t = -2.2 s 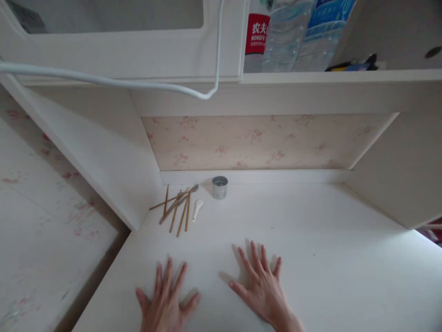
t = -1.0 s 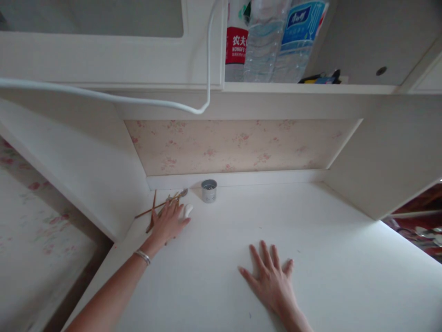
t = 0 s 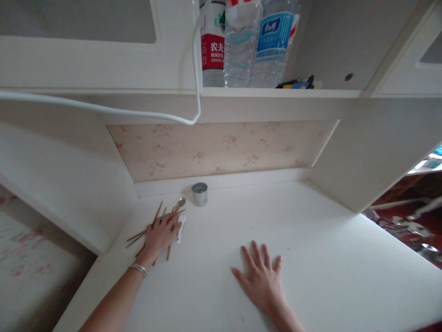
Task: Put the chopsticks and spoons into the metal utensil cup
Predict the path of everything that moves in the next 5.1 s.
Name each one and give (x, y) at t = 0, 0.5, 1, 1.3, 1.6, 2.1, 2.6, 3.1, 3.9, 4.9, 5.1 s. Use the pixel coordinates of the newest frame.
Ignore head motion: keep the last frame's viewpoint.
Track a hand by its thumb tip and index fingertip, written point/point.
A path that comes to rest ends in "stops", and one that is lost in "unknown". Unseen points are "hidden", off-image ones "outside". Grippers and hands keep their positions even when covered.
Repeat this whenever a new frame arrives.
metal utensil cup: (200, 194) (200, 194) (200, 194) (198, 195) (203, 198) (218, 243) (217, 248) stops
white ceramic spoon: (180, 228) (180, 288) (180, 294) stops
short metal spoon: (176, 209) (182, 247) (179, 254) stops
long metal spoon: hidden (117, 309) (130, 302) stops
reddish-brown wooden chopstick: (147, 231) (142, 286) (144, 287) (144, 287) (144, 287) (144, 287) (144, 287) (152, 282) (199, 206) (215, 225) (215, 225)
brown wooden chopstick: (155, 219) (149, 264) (134, 288) stops
light wooden chopstick: (170, 246) (161, 320) (161, 315) stops
left hand: (179, 224)/(178, 215) (176, 284)/(178, 262) (170, 289)/(170, 265) (129, 314)/(128, 293) outside/(104, 321) (120, 329)/(120, 313) (144, 293)/(144, 282) (150, 287)/(150, 285) (204, 214)/(202, 210) (216, 228)/(216, 228) (214, 231)/(213, 228)

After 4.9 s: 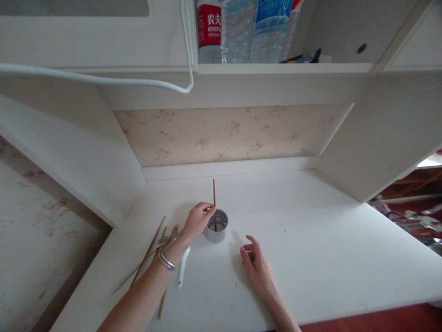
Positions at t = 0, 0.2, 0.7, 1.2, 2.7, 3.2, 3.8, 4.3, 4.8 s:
wooden chopstick: (149, 269) (149, 269) (149, 269) (149, 269) (220, 195) (216, 203) stops
brown wooden chopstick: (148, 252) (148, 252) (148, 252) (148, 252) (148, 252) (148, 252) (148, 252) (148, 252) (150, 237)
left hand: (215, 207)/(216, 208) (213, 209)/(213, 207) (211, 266)/(215, 268) unknown
right hand: (244, 249)/(245, 238) (244, 249)/(245, 238) (233, 250)/(233, 246) (157, 267)/(158, 264) (219, 193)/(217, 194) (215, 202)/(214, 203) (215, 204)/(213, 207) (237, 215)/(233, 216) (241, 231)/(237, 233)

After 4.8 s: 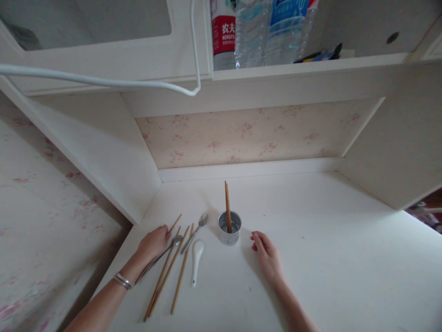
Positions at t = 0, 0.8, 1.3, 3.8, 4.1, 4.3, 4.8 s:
brown wooden chopstick: (166, 235) (218, 192) (224, 204) (224, 206) (224, 206) hidden hidden
light wooden chopstick: (169, 269) (169, 269) hidden (174, 277) (190, 262) (235, 197) (234, 198)
left hand: (170, 233)/(167, 237) (217, 185)/(216, 186) (225, 203)/(225, 204) unknown
right hand: (256, 235)/(251, 236) (255, 234)/(250, 236) (254, 233)/(249, 235) (176, 271)/(171, 270) (188, 261)/(191, 234) (230, 199)/(229, 196) (233, 198)/(231, 203)

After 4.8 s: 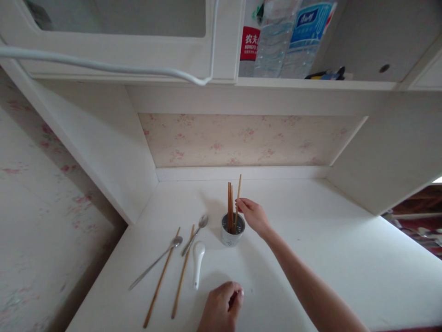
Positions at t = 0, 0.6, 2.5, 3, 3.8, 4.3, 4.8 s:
light wooden chopstick: (183, 271) (183, 271) (188, 273) (203, 260) (221, 188) (229, 202) (230, 207)
left hand: (241, 292)/(244, 299) (241, 293)/(245, 300) (187, 271)/(188, 283) (206, 256)/(206, 272) (227, 192)/(225, 192) (232, 207)/(231, 206) (231, 212)/(231, 210)
right hand: (238, 200)/(235, 205) (235, 209)/(230, 214) unknown

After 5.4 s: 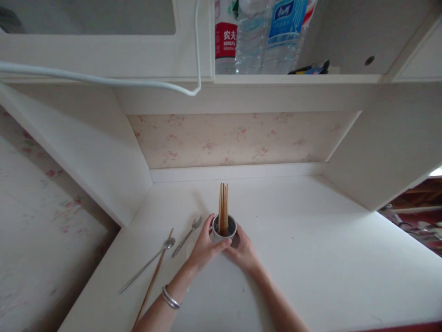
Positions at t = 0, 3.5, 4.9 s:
metal utensil cup: (224, 231) (225, 241) (226, 239)
wooden chopstick: (154, 278) (227, 215) (231, 216)
left hand: (229, 238)/(215, 214) (231, 252)/(221, 227) (196, 248)/(195, 231)
right hand: (223, 244)/(229, 221) (232, 218)/(227, 221) (220, 251)/(228, 225)

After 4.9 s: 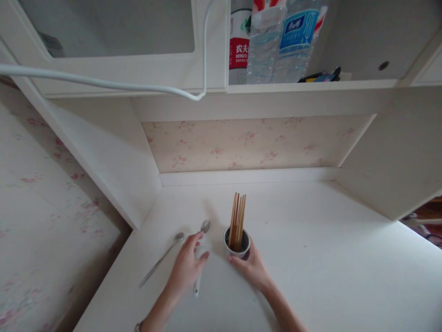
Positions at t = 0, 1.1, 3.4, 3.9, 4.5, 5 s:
white ceramic spoon: (198, 279) (198, 279) (198, 279) (198, 279) (198, 279) (201, 266)
short metal spoon: (201, 234) (232, 223) (226, 227) (227, 233) stops
long metal spoon: (163, 257) hidden (216, 226) (243, 232) (244, 234) (245, 239)
left hand: (206, 252)/(205, 235) (231, 213)/(230, 217) (241, 258)/(236, 233) (244, 261)/(235, 233) (245, 261)/(238, 234) (205, 262)/(201, 256)

